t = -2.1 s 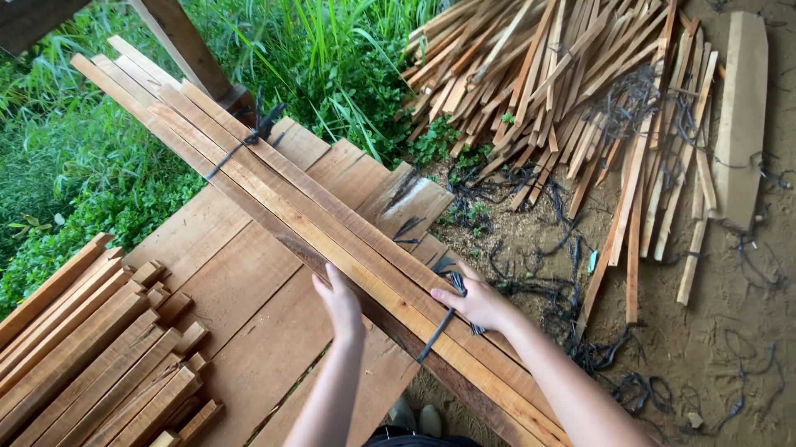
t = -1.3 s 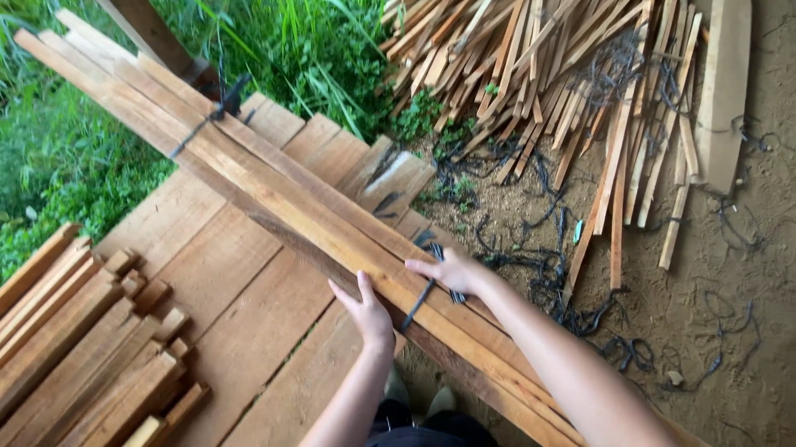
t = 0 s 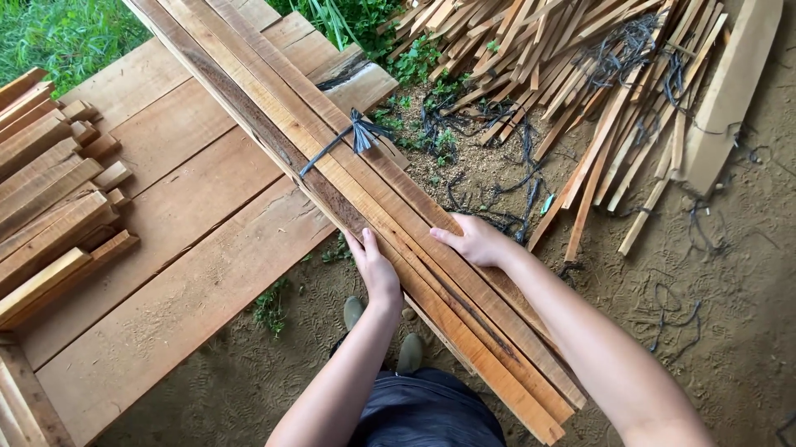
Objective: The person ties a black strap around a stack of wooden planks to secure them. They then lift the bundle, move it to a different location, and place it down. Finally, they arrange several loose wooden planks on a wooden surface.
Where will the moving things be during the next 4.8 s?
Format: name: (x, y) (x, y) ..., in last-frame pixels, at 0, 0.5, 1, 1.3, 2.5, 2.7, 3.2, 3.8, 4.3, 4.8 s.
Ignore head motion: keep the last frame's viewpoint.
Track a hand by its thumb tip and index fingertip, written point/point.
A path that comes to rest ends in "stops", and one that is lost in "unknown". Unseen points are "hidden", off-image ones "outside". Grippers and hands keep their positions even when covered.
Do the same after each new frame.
bundle of wooden planks tied with black straps: (264, 89) (261, 80) (247, 74) (255, 92) (259, 58) (258, 59) (254, 64) (251, 63) (248, 43) (256, 50)
left hand: (365, 230)/(345, 223) (355, 233)/(342, 226) (308, 219)/(305, 224) (249, 151)/(251, 155) (255, 109)/(252, 107) (254, 105)/(250, 106) (252, 102)/(242, 105) (243, 98)/(237, 103) (322, 189)/(311, 190) (358, 219)/(332, 211)
right hand: (428, 231)/(439, 214) (427, 235)/(441, 215) (409, 198)/(426, 174) (335, 139)/(359, 115) (304, 103)/(316, 85) (301, 97)/(316, 80) (290, 93)/(304, 75) (286, 96)/(303, 80) (387, 174)/(399, 158) (425, 226)/(436, 203)

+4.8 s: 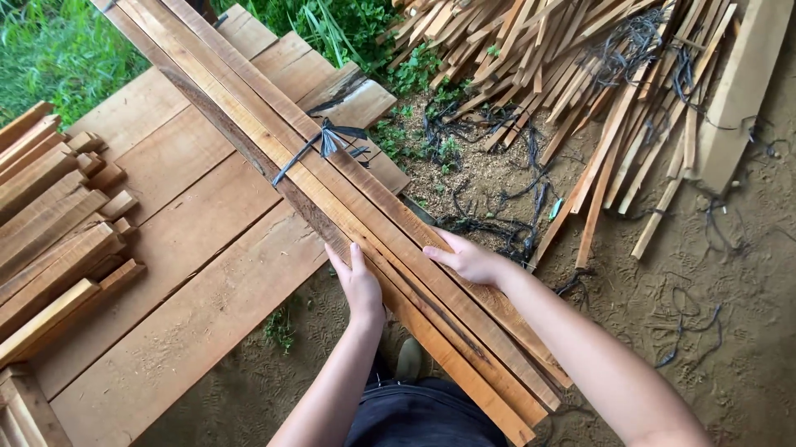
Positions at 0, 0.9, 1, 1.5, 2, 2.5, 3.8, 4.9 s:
bundle of wooden planks tied with black straps: (243, 89) (233, 81) (231, 82) (226, 83) (99, 111) stops
pale yellow pointed wooden plank: (45, 319) (45, 319) (45, 319) (45, 319) (45, 319) (45, 319) (45, 319) outside
left hand: (353, 246)/(328, 238) (345, 235)/(320, 230) (346, 238)/(322, 226) (343, 235)/(342, 231) (313, 251)/(284, 236) (105, 267)/(54, 247) outside outside
right hand: (420, 251)/(432, 225) (411, 249)/(413, 226) (411, 248)/(413, 225) (413, 241)/(417, 244) (369, 214)/(396, 167) (192, 216)/(208, 162) outside outside

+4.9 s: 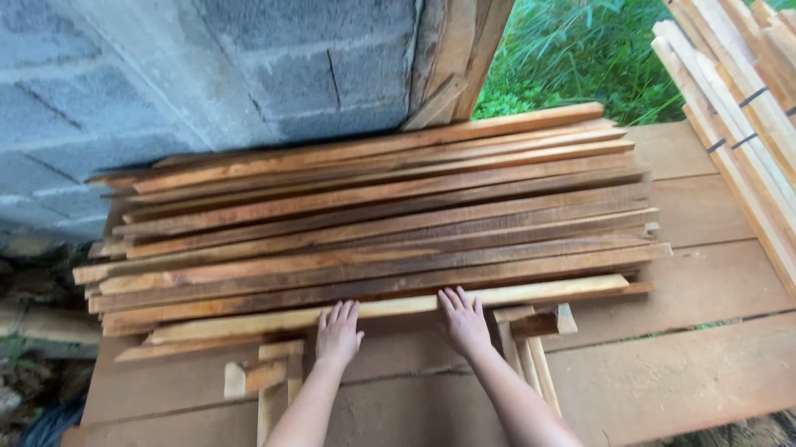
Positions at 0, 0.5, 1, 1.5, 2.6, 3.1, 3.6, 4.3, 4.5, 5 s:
pale yellow pointed wooden plank: (392, 307) (387, 295) (397, 396) (392, 366) (396, 444) (393, 441) (391, 443) (394, 446) stops
left hand: (361, 334)/(355, 302) (338, 313)/(334, 291) (372, 407)/(350, 408) (370, 381)/(359, 360) outside/(354, 446) outside outside outside outside outside
right hand: (440, 327)/(444, 293) (444, 301)/(450, 287) (436, 404)/(445, 374) (422, 371)/(425, 350) outside/(447, 433) outside/(458, 439) outside/(465, 441) outside/(466, 437) outside/(465, 440) outside/(468, 446)

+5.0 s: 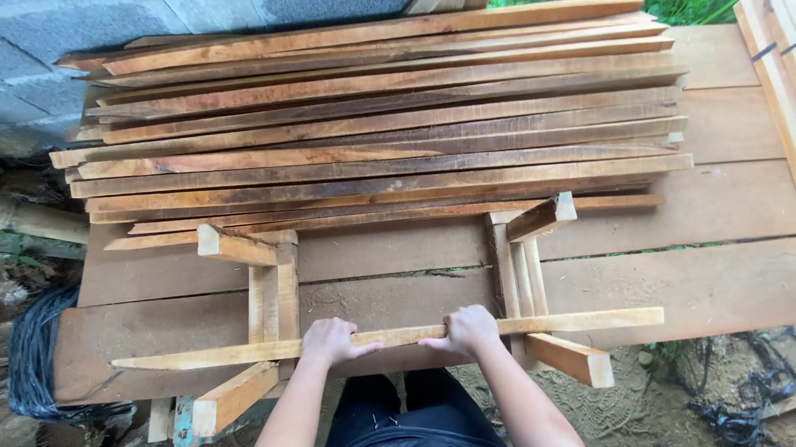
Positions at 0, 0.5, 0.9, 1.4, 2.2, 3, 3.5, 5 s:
orange-brown wooden plank with dark knots: (379, 153) (379, 153) (379, 153) (379, 153) (379, 153) (379, 153) (388, 152) (399, 267)
left hand: (383, 351)/(348, 347) (384, 348)/(355, 342) (384, 354)/(372, 333) (384, 352)/(371, 329) (383, 292)/(375, 287) (353, 189)/(333, 160) (352, 177)/(325, 145) (350, 285)/(340, 264)
right hand: (419, 347)/(464, 341) (423, 346)/(457, 335) (429, 351)/(443, 329) (428, 348)/(446, 331) (424, 271)/(435, 262) (437, 185)/(462, 153) (439, 172)/(461, 150) (446, 276)/(458, 253)

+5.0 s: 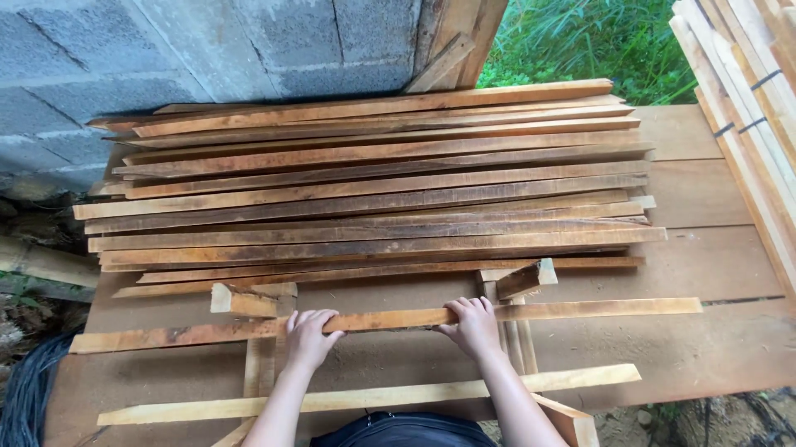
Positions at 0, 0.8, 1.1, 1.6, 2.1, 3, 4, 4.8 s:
orange-brown wooden plank with dark knots: (392, 319) (395, 355) (394, 371) stops
left hand: (345, 334)/(336, 313) (361, 364)/(354, 342) (371, 398)/(351, 361) (379, 402)/(346, 346) (378, 401)/(347, 342) (379, 394)/(352, 360) (378, 397)/(369, 351) (382, 410)/(368, 351)
right hand: (437, 330)/(449, 307) (432, 361)/(437, 345) (431, 378)/(439, 356) (426, 378)/(436, 356) (422, 378)/(436, 367) (410, 397)/(428, 358) (410, 386)/(436, 366) (411, 374)/(434, 365)

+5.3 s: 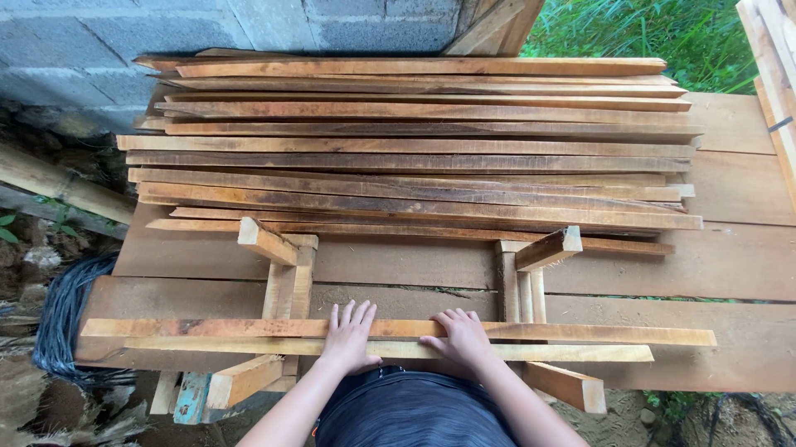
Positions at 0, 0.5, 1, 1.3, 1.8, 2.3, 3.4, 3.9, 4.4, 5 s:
reddish-brown pointed wooden plank: (419, 112) (419, 112) (419, 112) (419, 112) (419, 112) (419, 112) (419, 112) (421, 126) (426, 147) (430, 285)
left hand: (380, 365)/(373, 304) (389, 362)/(368, 311) (391, 363)/(368, 311) (391, 362)/(371, 308) (392, 362)/(371, 310) (389, 355)/(369, 312) (382, 143)/(365, 121) (384, 145)/(369, 118) (356, 157)/(355, 138) (392, 295)/(379, 281)
right hand: (421, 340)/(436, 318) (420, 334)/(435, 317) (418, 335)/(434, 319) (417, 336)/(434, 319) (420, 338)/(433, 327) (410, 334)/(432, 323) (463, 141)/(483, 121) (464, 141)/(483, 118) (488, 162)/(504, 146) (477, 299)/(494, 295)

